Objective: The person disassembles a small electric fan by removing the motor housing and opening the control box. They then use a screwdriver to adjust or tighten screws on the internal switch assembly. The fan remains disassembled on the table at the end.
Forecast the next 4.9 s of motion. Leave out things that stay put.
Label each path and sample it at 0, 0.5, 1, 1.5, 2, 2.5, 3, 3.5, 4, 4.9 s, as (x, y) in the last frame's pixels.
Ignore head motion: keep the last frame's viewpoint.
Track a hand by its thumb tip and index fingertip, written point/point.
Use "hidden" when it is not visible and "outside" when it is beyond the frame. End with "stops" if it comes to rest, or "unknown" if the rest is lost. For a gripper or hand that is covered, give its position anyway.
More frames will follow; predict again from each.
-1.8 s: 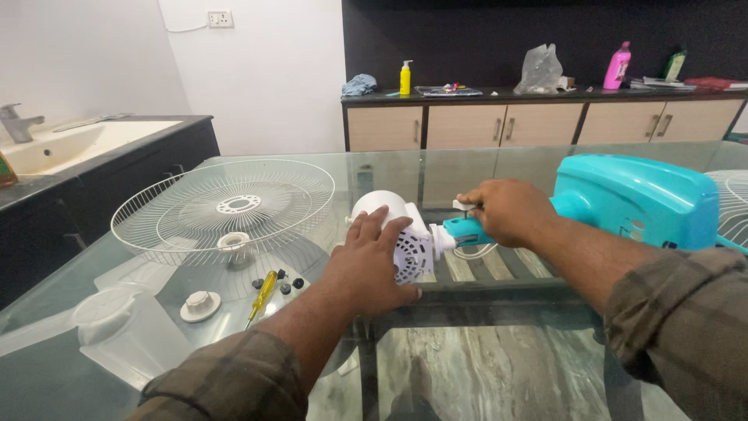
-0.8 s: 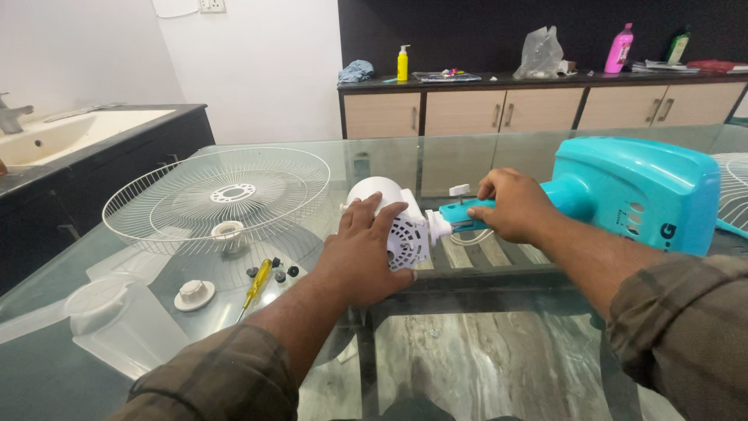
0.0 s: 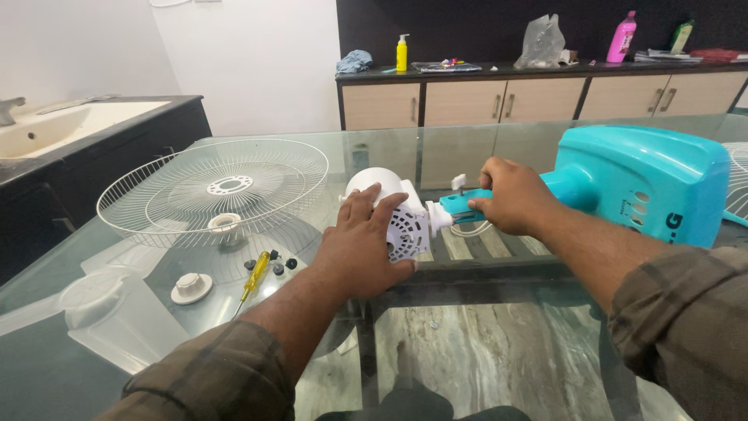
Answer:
right hand: (474, 207)/(487, 183) (472, 206)/(487, 171) (473, 208)/(459, 171) (473, 210)/(474, 179) (475, 206)/(487, 178) (473, 206)/(473, 190) (476, 210)/(467, 184) (472, 206)/(458, 180) (480, 206)/(477, 163) (473, 201)/(468, 176)

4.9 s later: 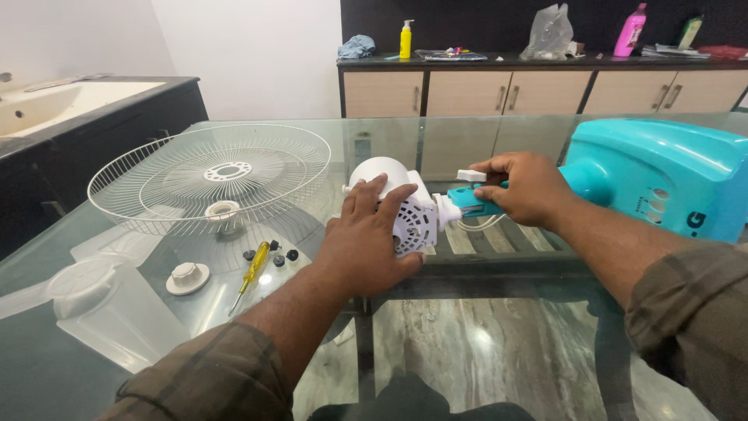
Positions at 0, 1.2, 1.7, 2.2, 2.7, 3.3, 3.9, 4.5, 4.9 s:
right hand: (478, 195)/(474, 170) (483, 197)/(466, 151) (493, 199)/(474, 148) (483, 204)/(484, 185) (485, 205)/(485, 174) (478, 207)/(485, 178) (470, 184)/(482, 172) (462, 212)/(483, 178) (478, 172)/(478, 173)

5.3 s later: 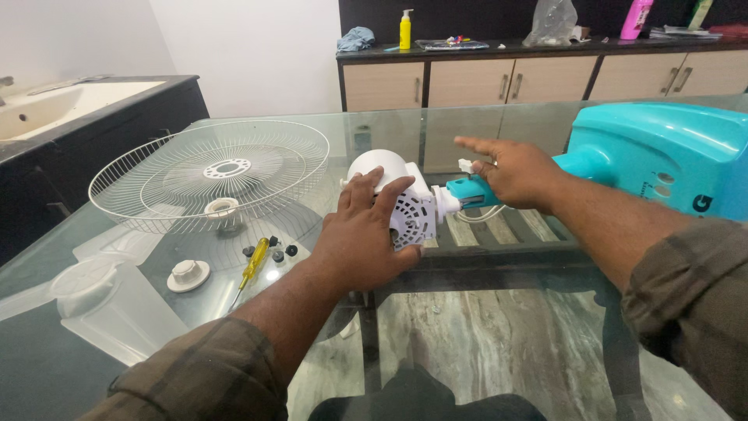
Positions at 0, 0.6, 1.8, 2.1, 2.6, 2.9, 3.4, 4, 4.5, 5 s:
teal fan body with white motor: (568, 167) (572, 168) (563, 172) (562, 172) (565, 172) (546, 180) (548, 184) (548, 179) (546, 176) (526, 179)
white wing knob bolt: (466, 166) (469, 166) (484, 156) stops
left hand: (412, 256)/(406, 179) (411, 255)/(406, 177) (410, 248)/(402, 173) (402, 245)/(372, 176) (392, 256)/(345, 198) (365, 235)/(322, 214) (364, 236)/(321, 212) (344, 234)/(344, 222) (359, 205)/(358, 199) (441, 203)/(399, 177)
right hand: (473, 167)/(460, 141) (480, 188)/(481, 165) (512, 229)/(513, 231) (515, 225)/(515, 228) (514, 228)/(520, 228) (536, 217)/(550, 200) (694, 129)/(725, 117) (671, 188)/(634, 190) (624, 222)/(610, 215) (580, 221)/(578, 224)

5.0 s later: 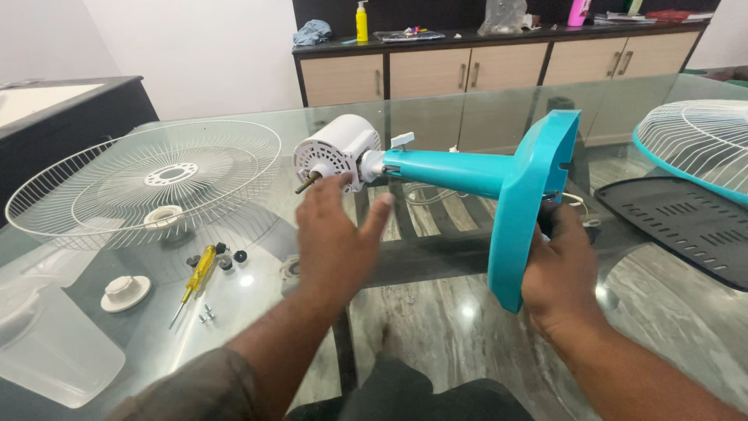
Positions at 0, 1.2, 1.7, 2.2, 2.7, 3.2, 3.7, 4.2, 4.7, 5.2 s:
teal fan body with white motor: (467, 172) (454, 187) (463, 199) (415, 194) (404, 171) (396, 172) (429, 185) (415, 187) stops
left hand: (387, 202)/(346, 178) (463, 284)/(449, 201) (427, 260)/(414, 178) (316, 190)/(314, 198) (414, 195)/(347, 138) (466, 235)/(462, 165) (409, 237)/(405, 168) (326, 207)/(322, 143) (317, 233)/(302, 220) (318, 234)/(310, 226)
right hand: (518, 210)/(519, 212) (587, 110)/(542, 152) (599, 121)/(552, 140) (521, 169)/(494, 201) (500, 171)/(460, 196) (419, 144)/(382, 166) (440, 163)/(422, 174) (427, 182)/(411, 198) (591, 181)/(661, 156) (569, 210)/(617, 175)

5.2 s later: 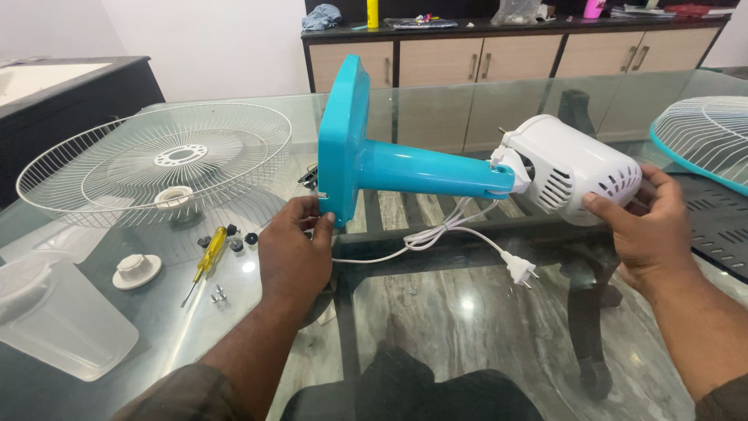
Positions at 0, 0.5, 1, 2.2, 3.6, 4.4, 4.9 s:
teal fan body with white motor: (435, 172) (435, 172) (432, 176) (420, 175) (414, 181) stops
white wing knob bolt: (498, 154) (498, 154) (498, 154) (483, 149) (474, 154) (475, 154) (480, 156)
left hand: (330, 217)/(322, 208) (334, 219)/(321, 222) (343, 234)/(320, 237) (340, 213)/(331, 226) (337, 212)/(327, 237) (339, 214)/(330, 236) (328, 208)/(302, 188)
right hand: (586, 204)/(638, 170) (575, 203)/(635, 173) (559, 206)/(635, 182) (487, 155)/(477, 134) (483, 160)/(486, 149) (482, 165)/(487, 146) (495, 164)/(478, 145)

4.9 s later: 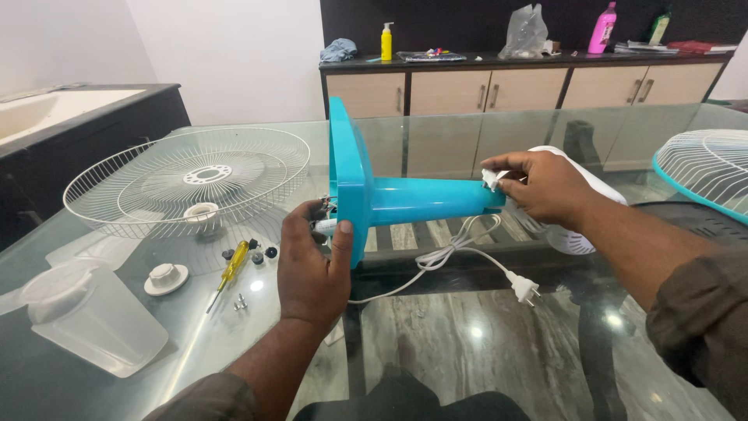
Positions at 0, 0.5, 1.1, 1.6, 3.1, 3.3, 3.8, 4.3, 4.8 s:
left hand: (347, 223)/(321, 203) (342, 224)/(336, 244) (344, 222)/(337, 255) stops
right hand: (505, 186)/(488, 167) (489, 180)/(491, 171) (491, 179)/(498, 180) (485, 181)/(499, 177) (502, 182)/(494, 150) (503, 184)/(486, 164) (485, 208)/(507, 185) (487, 215)/(494, 161) (492, 219)/(479, 159)

